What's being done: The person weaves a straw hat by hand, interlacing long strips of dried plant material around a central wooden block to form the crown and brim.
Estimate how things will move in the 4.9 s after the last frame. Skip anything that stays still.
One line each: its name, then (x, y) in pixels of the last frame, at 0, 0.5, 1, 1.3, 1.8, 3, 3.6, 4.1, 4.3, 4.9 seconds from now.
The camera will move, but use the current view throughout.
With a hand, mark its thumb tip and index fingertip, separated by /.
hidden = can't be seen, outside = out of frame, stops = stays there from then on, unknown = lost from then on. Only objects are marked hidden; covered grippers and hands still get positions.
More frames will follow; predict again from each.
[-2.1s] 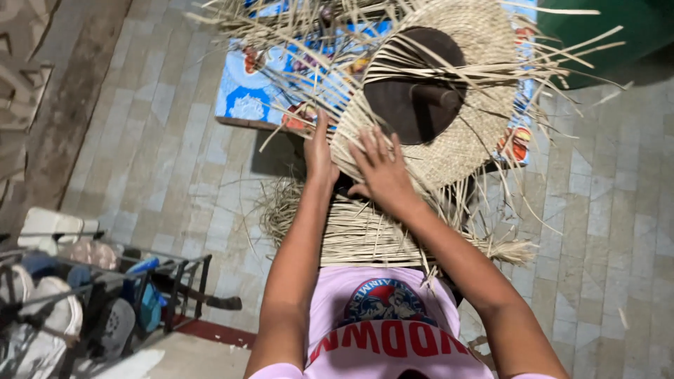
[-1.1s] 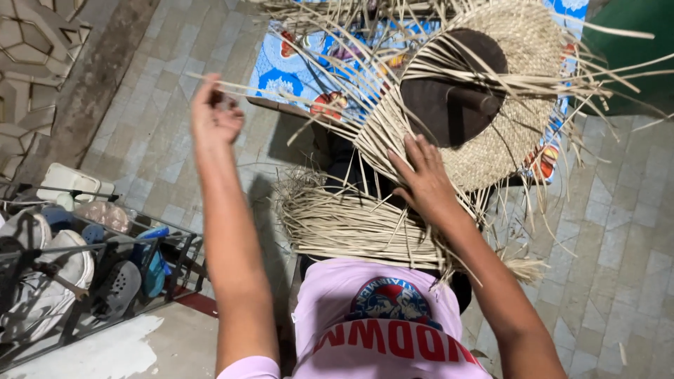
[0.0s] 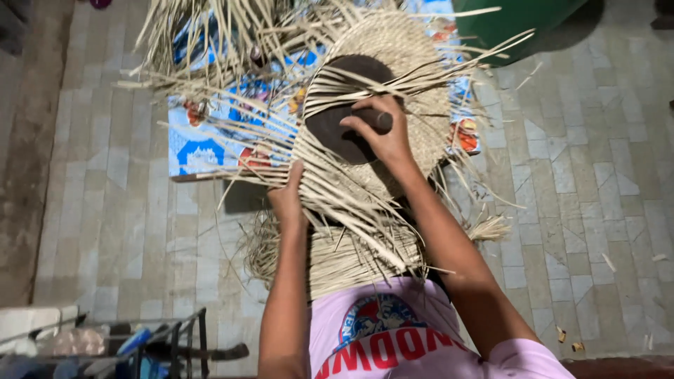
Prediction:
partly woven straw hat: (421, 116) (420, 106) (418, 116) (422, 120) (424, 121) (420, 138) (424, 132) (424, 118) (426, 117) (426, 128)
round wooden block with handle: (353, 109) (359, 119) (349, 118) (351, 119) (350, 118) (354, 124) stops
left hand: (300, 169)/(289, 171) (329, 195)/(319, 197) (317, 182)/(306, 184) (309, 181)/(294, 185) (294, 182)/(295, 191) (287, 198)/(291, 199) (293, 177)/(291, 180) (290, 177)/(276, 188) (292, 172)/(267, 192) (287, 169)/(291, 172)
right hand: (343, 122)/(353, 107) (355, 129)/(360, 124) (345, 129)/(349, 127) (344, 131)/(348, 124) (360, 155)/(374, 137) (322, 239)/(329, 177) (356, 235)/(345, 224) (399, 190)/(391, 180) (342, 176)/(331, 153) (334, 235)/(311, 191)

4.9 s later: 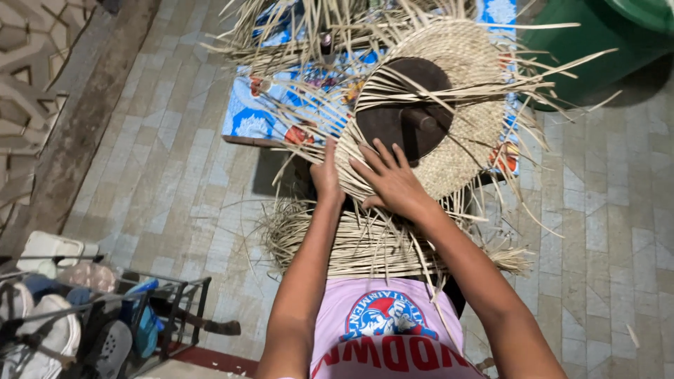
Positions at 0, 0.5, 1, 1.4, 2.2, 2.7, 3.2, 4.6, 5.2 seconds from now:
bundle of dried straw strips: (379, 247) (379, 247) (389, 246) (393, 248) (371, 248) (296, 249) (301, 250) (334, 242) (335, 244)
left hand: (332, 137)/(333, 144) (319, 174)/(311, 161) (340, 226)/(332, 202) (282, 239)/(281, 233) (248, 223)/(251, 220) (211, 226)/(203, 219) (160, 261)/(182, 241) (286, 250)/(286, 251) (293, 249)/(290, 248)
right hand: (362, 207)/(351, 160) (450, 196)/(453, 178) (291, 316)/(272, 270) (319, 281)/(305, 227) (326, 286)/(310, 245) (324, 282)/(306, 242) (324, 242)/(319, 228) (326, 233)/(328, 231) (325, 237)/(325, 229)

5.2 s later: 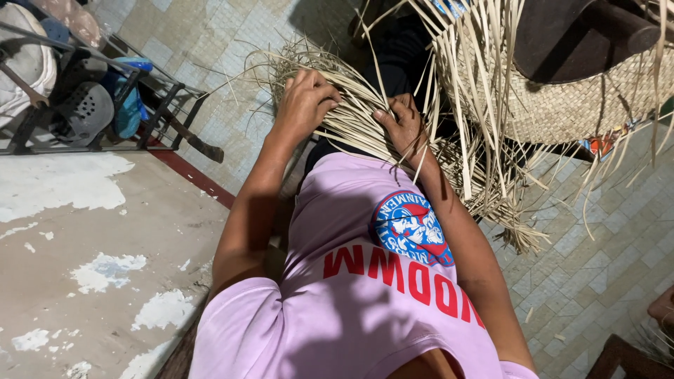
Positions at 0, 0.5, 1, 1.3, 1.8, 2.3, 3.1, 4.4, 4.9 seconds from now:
bundle of dried straw strips: (379, 126) (376, 125) (409, 147) (420, 155) (413, 149) stops
single long straw strip: hidden hidden hidden hidden hidden (304, 210) (437, 158) (486, 118) (490, 136)
left hand: (337, 107)/(335, 104) (334, 113)/(331, 110) (351, 130)/(347, 126) (371, 135)/(359, 137) unknown
right hand: (377, 112)/(379, 103) (371, 119)/(380, 98) (356, 135)/(357, 136) (393, 153)/(394, 155) (403, 150)/(398, 151) (410, 219)/(396, 211) outside (620, 237)/(615, 228) unknown

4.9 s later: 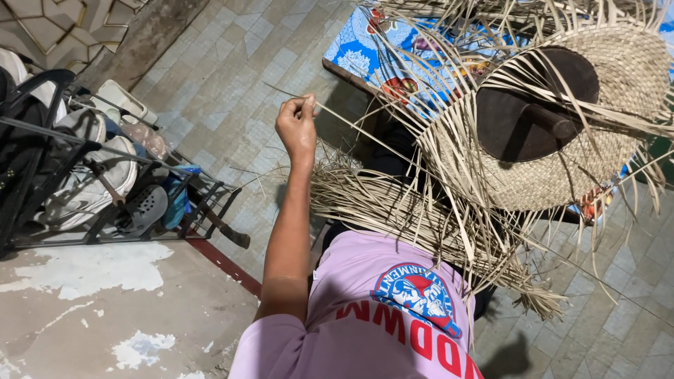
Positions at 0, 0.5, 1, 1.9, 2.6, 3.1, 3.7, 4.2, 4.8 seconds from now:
single long straw strip: (474, 205) (482, 199) (514, 287) (536, 224) (496, 232) (456, 152) (493, 248) (390, 177) (473, 251)
left hand: (314, 98)/(314, 104) (310, 94)/(255, 87) (508, 286)/(528, 278) (333, 97)/(336, 91) (274, 85)/(280, 80) (358, 124)/(365, 124) (492, 249)/(502, 242) (212, 108)/(212, 122) (478, 252)/(464, 252)

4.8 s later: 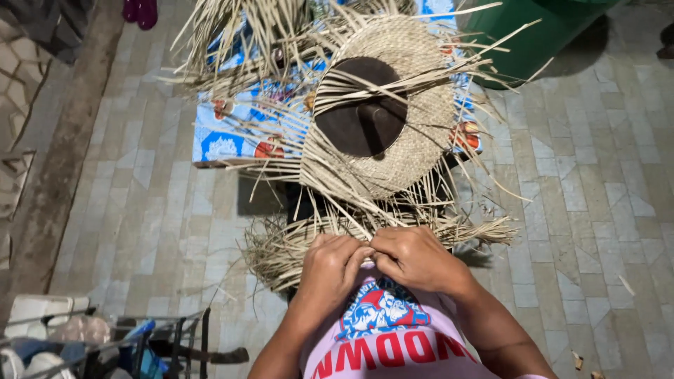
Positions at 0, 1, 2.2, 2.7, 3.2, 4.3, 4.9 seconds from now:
single long straw strip: (371, 253) (405, 279) (467, 165) (430, 158) (361, 180) (370, 185) (416, 187)
left hand: (370, 252)/(364, 258) (344, 269)/(355, 264) (331, 213)/(336, 222) (291, 199)/(299, 207) (351, 183)/(359, 188) (363, 182)/(369, 179) (271, 219)/(276, 225)
right hand: (380, 252)/(381, 254) (431, 253)/(421, 248) (563, 136)/(548, 136) (593, 116)/(590, 107) (369, 169)/(367, 172) (374, 169)/(383, 171) (538, 151)/(545, 159)

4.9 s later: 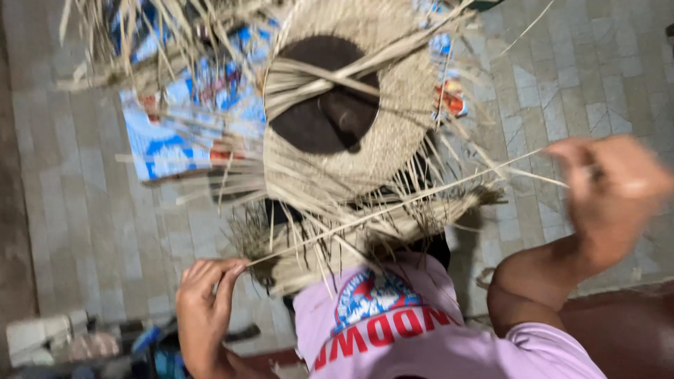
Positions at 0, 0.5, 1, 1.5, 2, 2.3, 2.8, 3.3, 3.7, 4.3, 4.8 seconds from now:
partly woven straw hat: (405, 100) (405, 100) (405, 100) (385, 18) (365, 32) (359, 36) (349, 45) (329, 64) (269, 132) stops
single long straw strip: (405, 204) (322, 262) (254, 232) (268, 179) (264, 188) (264, 187) (263, 187) (237, 184) (273, 249) (347, 198) (240, 144)
left hand: (241, 266)/(249, 268) (305, 266)/(314, 267) (227, 276)/(232, 275) (271, 192)/(270, 188) (269, 190)/(264, 201) (266, 189)/(266, 193) (267, 188)/(268, 188) (234, 198)/(227, 201) (309, 242)/(307, 219) (202, 355)/(200, 324) (211, 239)/(234, 233)
right hand: (548, 139)/(556, 148) (330, 273)/(323, 259) (273, 184)/(281, 175) (271, 166)/(271, 164) (260, 185)/(261, 177) (256, 170)/(260, 172) (257, 180)/(261, 176) (248, 179)/(254, 175) (280, 243)/(284, 241) unknown

